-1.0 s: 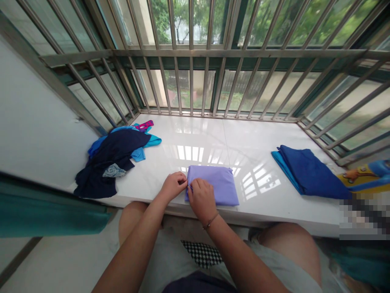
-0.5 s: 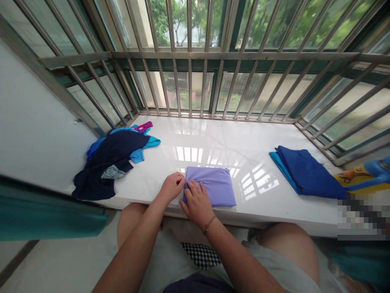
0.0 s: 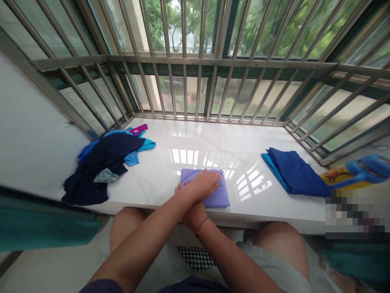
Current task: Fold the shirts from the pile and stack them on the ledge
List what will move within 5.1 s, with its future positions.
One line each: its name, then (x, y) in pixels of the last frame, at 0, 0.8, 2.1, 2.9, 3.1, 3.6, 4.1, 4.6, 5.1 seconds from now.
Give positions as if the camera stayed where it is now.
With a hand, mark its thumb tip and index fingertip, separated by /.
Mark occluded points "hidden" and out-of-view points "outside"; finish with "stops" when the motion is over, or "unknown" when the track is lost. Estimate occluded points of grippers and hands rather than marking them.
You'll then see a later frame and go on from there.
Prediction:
lavender shirt: (206, 188) (205, 185) (258, 196) (242, 232) (250, 247) (321, 206) (334, 178) (293, 170) (305, 170)
left hand: (217, 186)/(222, 181) (194, 153)/(185, 147) (171, 164)/(169, 160) (241, 221)/(244, 213) (245, 258)/(252, 252) (208, 198)/(211, 191) (203, 192)/(205, 187) stops
right hand: (176, 203)/(172, 189) (172, 209)/(174, 187) (280, 166)/(265, 167) (241, 217)/(232, 190) (250, 242)/(239, 214) (359, 212)/(333, 200) (342, 145)/(334, 150) (280, 143)/(278, 135) (227, 192)/(229, 182)

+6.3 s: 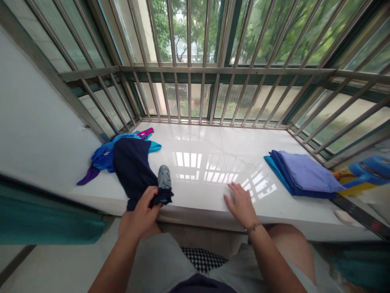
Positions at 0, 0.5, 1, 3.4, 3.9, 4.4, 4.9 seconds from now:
navy shirt with patterned shoulders: (139, 173) (211, 230) (226, 222) (220, 213) (212, 181) (211, 187) (208, 187)
left hand: (160, 201)/(161, 194) (179, 197)/(180, 206) (202, 218)/(209, 224) (171, 165)/(168, 158) (205, 179)/(205, 170) (199, 196)/(200, 186) (178, 166)/(177, 167)
right hand: (226, 196)/(227, 185) (212, 230)/(203, 232) (234, 197)/(210, 208) (262, 169)/(262, 168) (222, 183)/(222, 173) (235, 185)/(233, 182) (237, 170)/(239, 169)

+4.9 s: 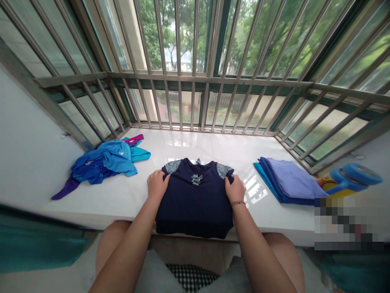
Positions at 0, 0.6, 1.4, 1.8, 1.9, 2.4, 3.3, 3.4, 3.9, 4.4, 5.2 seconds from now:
navy shirt with patterned shoulders: (196, 198) (196, 201) (198, 197) (198, 198) (198, 197) (200, 198) (196, 199) (197, 199) (199, 198) (199, 201) (204, 198)
left hand: (167, 174)/(166, 176) (173, 172)/(176, 175) (183, 161)/(183, 160) (170, 204)/(171, 196) (169, 229)/(173, 208) (179, 205)/(177, 193) (154, 225)/(149, 237) (157, 221)/(155, 224) (178, 208)/(180, 196) (160, 225)/(155, 229) (156, 194)/(168, 190)
right hand: (227, 177)/(229, 176) (223, 176)/(217, 180) (223, 164)/(220, 162) (231, 208)/(227, 201) (226, 229)/(225, 213) (228, 210)/(230, 206) (236, 237)/(242, 242) (231, 234)/(235, 229) (214, 212)/(218, 201) (232, 232)/(237, 233) (247, 198)/(244, 186)

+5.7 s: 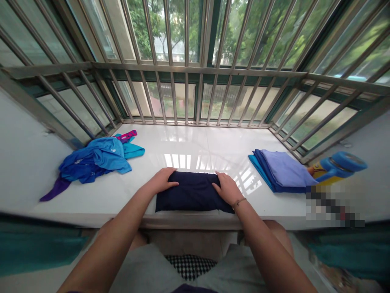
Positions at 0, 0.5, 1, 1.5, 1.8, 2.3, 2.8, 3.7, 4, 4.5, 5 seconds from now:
navy shirt with patterned shoulders: (196, 192) (198, 190) (199, 195) (197, 190) (198, 191) (205, 189) (204, 191) (210, 191) (210, 191) (210, 197) (215, 195)
left hand: (177, 184)/(178, 171) (171, 175)/(167, 177) (171, 182)/(170, 175) (173, 173)/(170, 167) (179, 178)/(177, 175) (175, 201)/(180, 203) (174, 189)/(174, 192) (172, 184)/(170, 191) (172, 184)/(170, 191) (190, 190)/(187, 184) (204, 173)/(202, 174)
right hand: (214, 183)/(214, 174) (232, 185)/(233, 188) (241, 199)/(243, 200) (223, 175)/(225, 170) (217, 180)/(217, 176) (236, 206)/(231, 201) (230, 192)/(239, 192) (191, 203)/(194, 193) (196, 205)/(198, 189) (207, 204)/(206, 193) (230, 191)/(229, 190)

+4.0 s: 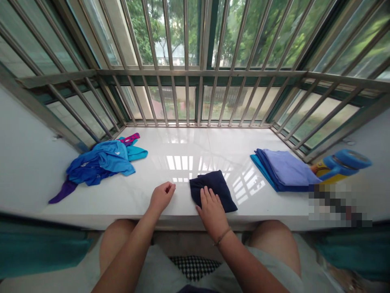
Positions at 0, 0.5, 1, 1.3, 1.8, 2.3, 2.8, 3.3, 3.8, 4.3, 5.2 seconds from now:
navy shirt with patterned shoulders: (213, 191) (212, 197) (217, 195) (215, 195) (218, 197) (221, 198) (221, 201) (291, 175) (296, 152) (290, 164) (290, 164)
left hand: (175, 185)/(173, 192) (193, 190)/(189, 185) (206, 173)/(204, 174) (204, 183)/(200, 181) (200, 189)/(199, 184) (211, 189)/(217, 185) (195, 176)/(197, 174) (195, 175)/(197, 174) (195, 175)/(196, 172) (194, 175)/(196, 172) (129, 173)/(128, 171)
right hand: (199, 206)/(200, 190) (210, 204)/(208, 193) (233, 191)/(232, 190) (229, 196)/(229, 185) (221, 215)/(214, 212) (205, 217)/(205, 197) (230, 216)/(216, 204) (303, 168)/(302, 170) (317, 149)/(324, 149) (259, 177)/(261, 168) (236, 199)/(235, 190)

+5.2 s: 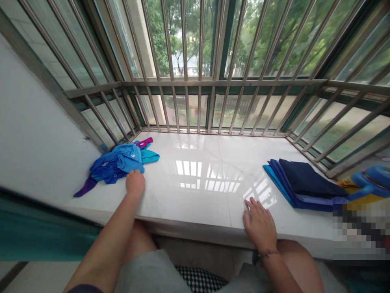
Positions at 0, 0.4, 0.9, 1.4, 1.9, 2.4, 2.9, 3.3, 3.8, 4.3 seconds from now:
blue Yantai marathon shirt: (117, 163) (162, 183) (214, 209) (205, 209) (207, 214) (223, 166) (213, 208) (189, 199) (204, 206) (206, 210)
left hand: (142, 175)/(140, 173) (209, 211)/(210, 211) (214, 226)/(217, 217) (165, 191)/(166, 182) (161, 188)/(163, 186) (162, 119)/(156, 117) (155, 167)/(156, 164) (192, 201)/(193, 187) (180, 202)/(179, 191) (158, 190)/(155, 184)
right hand: (247, 211)/(245, 201) (244, 211)/(245, 200) (246, 228)/(234, 218) (260, 233)/(247, 221) (271, 233)/(261, 222) (307, 151)/(303, 148) unknown

